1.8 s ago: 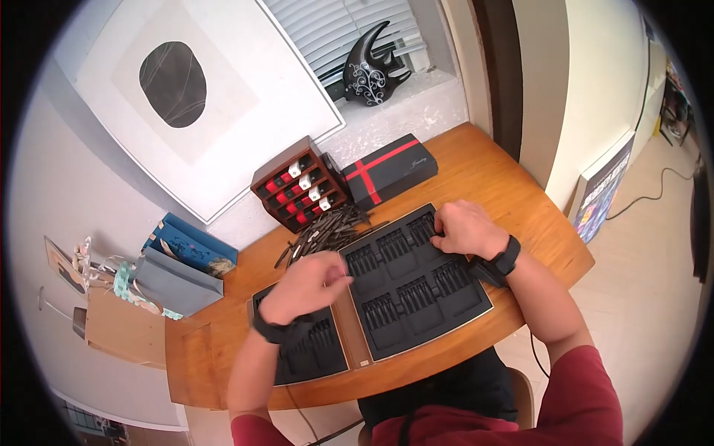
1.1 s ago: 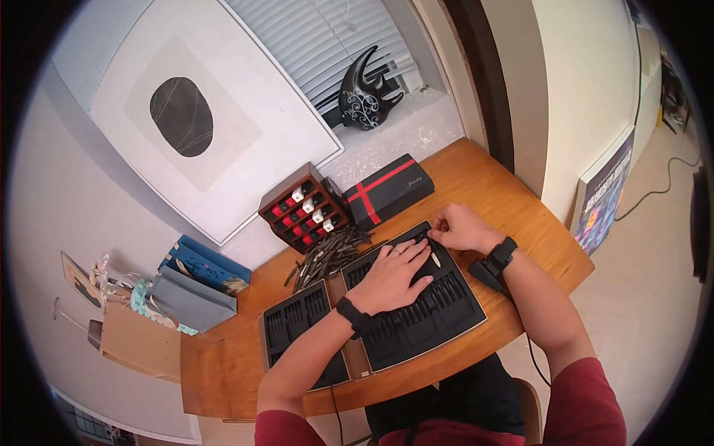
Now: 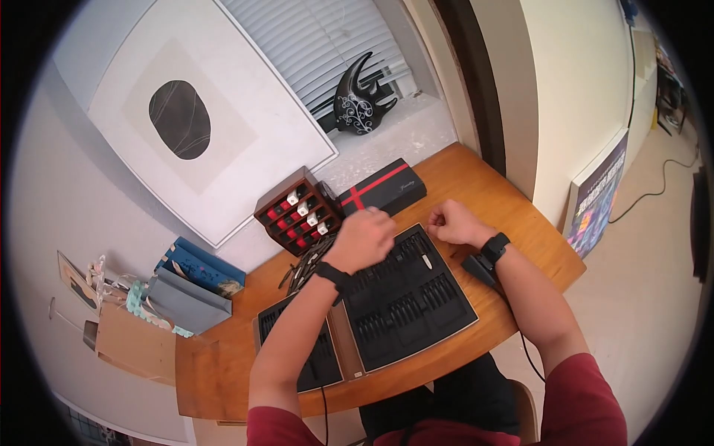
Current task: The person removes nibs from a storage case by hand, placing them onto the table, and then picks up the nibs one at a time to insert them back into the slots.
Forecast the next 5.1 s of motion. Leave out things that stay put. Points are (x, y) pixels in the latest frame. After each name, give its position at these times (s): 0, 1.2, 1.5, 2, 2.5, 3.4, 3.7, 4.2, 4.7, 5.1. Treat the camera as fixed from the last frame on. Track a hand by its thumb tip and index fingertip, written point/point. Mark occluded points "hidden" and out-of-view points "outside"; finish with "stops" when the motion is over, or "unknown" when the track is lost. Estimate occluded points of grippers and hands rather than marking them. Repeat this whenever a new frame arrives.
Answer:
dark nib with cream tip: hidden (377, 226) (410, 233) (427, 240) (428, 248) (425, 261) stops
dark nib with cream tip: hidden hidden hidden hidden hidden hidden hidden (348, 242) (386, 244) (416, 242)
left hand: (389, 236)/(391, 231) (359, 218)/(362, 218) (392, 230)/(395, 232) (415, 228)/(414, 232) (412, 256)/(419, 243) (414, 264)/(421, 250) (380, 248)/(383, 235) (344, 248)/(341, 242) (382, 239)/(383, 247) (412, 234)/(414, 243)
right hand: (430, 229)/(432, 227) (425, 230)/(430, 229) (416, 222)/(418, 225) (426, 244)/(428, 238) (422, 247)/(428, 248) (428, 255)/(434, 249) (424, 243)/(434, 241) (424, 242)/(434, 241) (416, 241)/(426, 242) (420, 244)/(430, 250)

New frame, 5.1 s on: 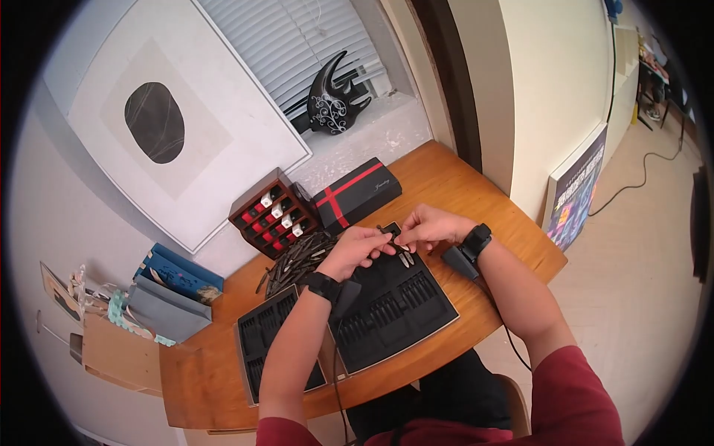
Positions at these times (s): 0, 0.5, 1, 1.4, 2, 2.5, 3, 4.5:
dark nib with cream tip: (393, 241) (403, 251) (396, 258) stops
left hand: (388, 233)/(390, 241) (386, 267)/(388, 241) (385, 267)/(389, 248) (388, 278)/(394, 256) (395, 283)/(397, 261) (388, 287)/(397, 267) (316, 255)/(312, 246) (375, 253)/(375, 230)

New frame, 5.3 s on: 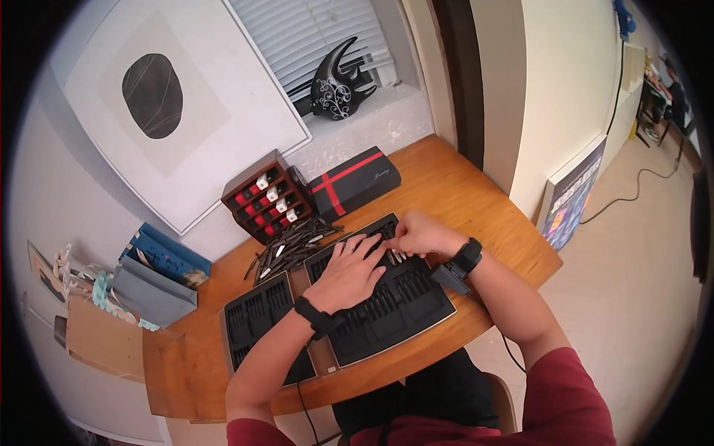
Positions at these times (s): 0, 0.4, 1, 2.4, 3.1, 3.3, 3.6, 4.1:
dark nib with cream tip: hidden hidden hidden (321, 239) (348, 245) (354, 249) (361, 251) (381, 253)
left hand: (380, 269)/(383, 244) (380, 278)/(388, 252) (388, 276)/(385, 250) (321, 241)/(317, 238) (351, 253)/(352, 244) (363, 247)/(362, 244) (365, 242)/(366, 242) (385, 249)/(379, 250)
right hand: (387, 248)/(401, 254) (396, 232)/(409, 237) (395, 227)/(406, 231) (397, 224)/(409, 229) (394, 228)/(405, 232) stops

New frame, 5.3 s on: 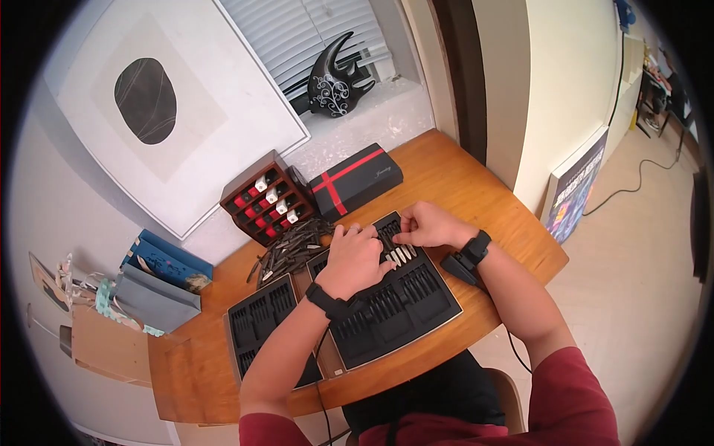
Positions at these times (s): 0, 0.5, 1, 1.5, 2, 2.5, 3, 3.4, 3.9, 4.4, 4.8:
dark nib with brown tip: hidden hidden (296, 248) (283, 226) (369, 262) (373, 258) (376, 260) stops
left hand: (391, 266)/(376, 253) (348, 261)/(349, 242) (294, 254)/(293, 245) (284, 225)/(285, 223) (364, 243)/(362, 241) (371, 240)/(364, 240) (378, 266)/(367, 245) (374, 280)/(370, 258) (382, 291)/(374, 262) (319, 255)/(319, 241) (294, 255)/(293, 245)

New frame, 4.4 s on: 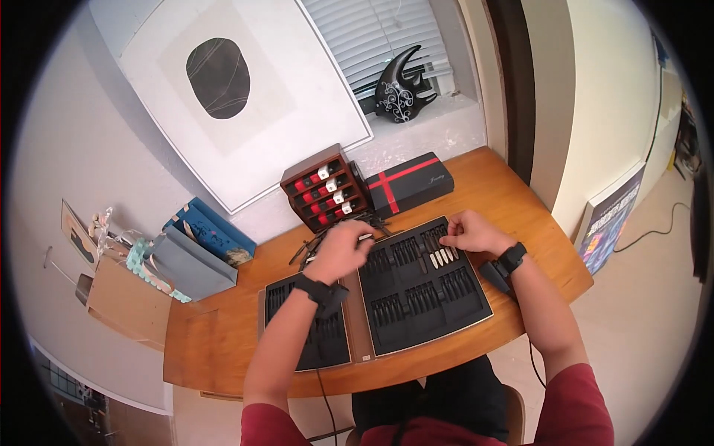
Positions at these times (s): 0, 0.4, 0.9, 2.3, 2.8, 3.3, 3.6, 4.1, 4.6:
dark nib with brown tip: hidden (344, 236) (344, 222) (411, 257) (411, 258) (412, 259) stops
left hand: (370, 244)/(372, 232) (343, 243)/(343, 234) (344, 222)/(346, 220) (414, 247)/(404, 248) (412, 248)/(403, 249) (410, 250)/(404, 247) (412, 261)/(411, 251) (416, 273)/(409, 254) (413, 277)/(410, 261)

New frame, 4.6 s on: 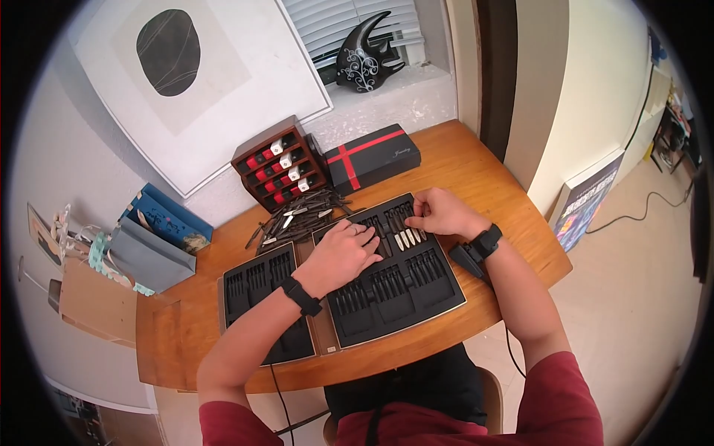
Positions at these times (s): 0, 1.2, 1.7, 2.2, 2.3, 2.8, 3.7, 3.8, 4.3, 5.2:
dark nib with brown tip: hidden hidden hidden hidden hidden hidden (324, 214) (321, 205) (364, 227) (373, 242)
left hand: (377, 261)/(373, 242) (375, 281)/(380, 247) (377, 286)/(378, 248) (382, 292)/(381, 253) (383, 296)/(380, 255) (389, 286)/(376, 240) (324, 217)/(321, 210) (323, 212)/(319, 207) (362, 228)/(363, 219) (366, 269)/(372, 248)

